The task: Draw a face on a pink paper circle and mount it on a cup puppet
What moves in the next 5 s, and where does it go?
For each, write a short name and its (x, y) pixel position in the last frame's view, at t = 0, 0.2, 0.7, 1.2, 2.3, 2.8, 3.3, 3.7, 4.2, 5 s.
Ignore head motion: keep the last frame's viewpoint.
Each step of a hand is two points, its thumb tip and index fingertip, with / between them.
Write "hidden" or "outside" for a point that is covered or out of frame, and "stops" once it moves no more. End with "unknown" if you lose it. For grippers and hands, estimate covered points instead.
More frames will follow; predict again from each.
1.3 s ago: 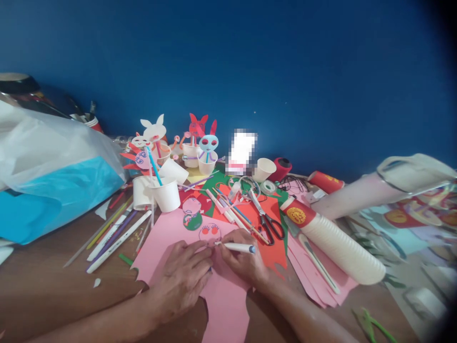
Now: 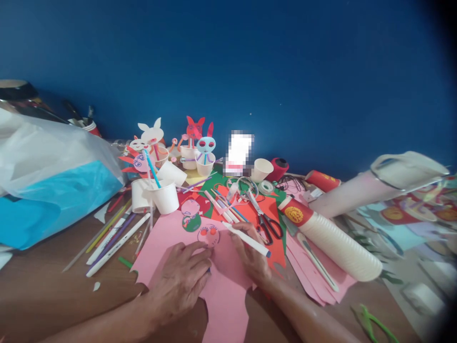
white marker with blue end: (247, 239) (244, 244) (233, 252) (232, 252) (236, 248) (239, 244) (237, 244) (236, 243) (238, 241) (236, 239)
right hand: (235, 234)/(234, 232) (230, 238)/(229, 234) (223, 243)/(219, 237) (223, 244)/(218, 238) (225, 241)/(223, 238) (227, 238)/(226, 239) (226, 241)/(225, 240) (227, 239)/(226, 234) (224, 239)/(226, 240) (224, 237)/(224, 240)

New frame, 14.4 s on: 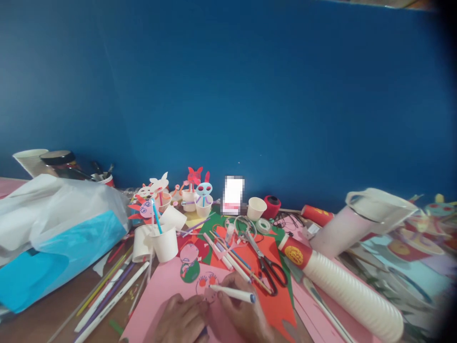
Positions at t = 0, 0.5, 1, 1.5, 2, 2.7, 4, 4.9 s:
left hand: (202, 325)/(210, 318) (202, 326)/(209, 318) (206, 325)/(215, 317) (203, 323)/(212, 317) (207, 322)/(213, 319) (203, 325)/(212, 316) (204, 328)/(210, 330) (204, 328)/(214, 324)

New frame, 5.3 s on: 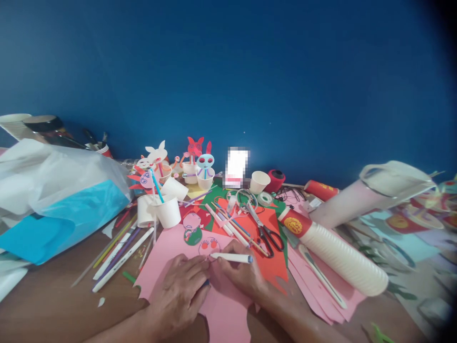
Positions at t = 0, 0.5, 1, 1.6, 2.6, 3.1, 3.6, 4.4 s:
blue marker cap: (206, 283) (206, 283) (207, 283) (206, 283) (207, 282) (207, 282) (207, 282) (197, 264)
left hand: (206, 280)/(215, 277) (206, 282)/(213, 280) (206, 281)/(213, 279) (206, 282)/(212, 281) (206, 281)/(213, 280) (206, 281)/(216, 277) (207, 280)/(214, 281) (204, 267)/(209, 263)
right hand: (220, 255)/(223, 261) (220, 256)/(222, 260) (220, 256)/(222, 259) (221, 256)/(221, 259) (221, 256)/(221, 259) (220, 257)/(221, 259) (222, 253)/(223, 255) (231, 254)/(232, 259)

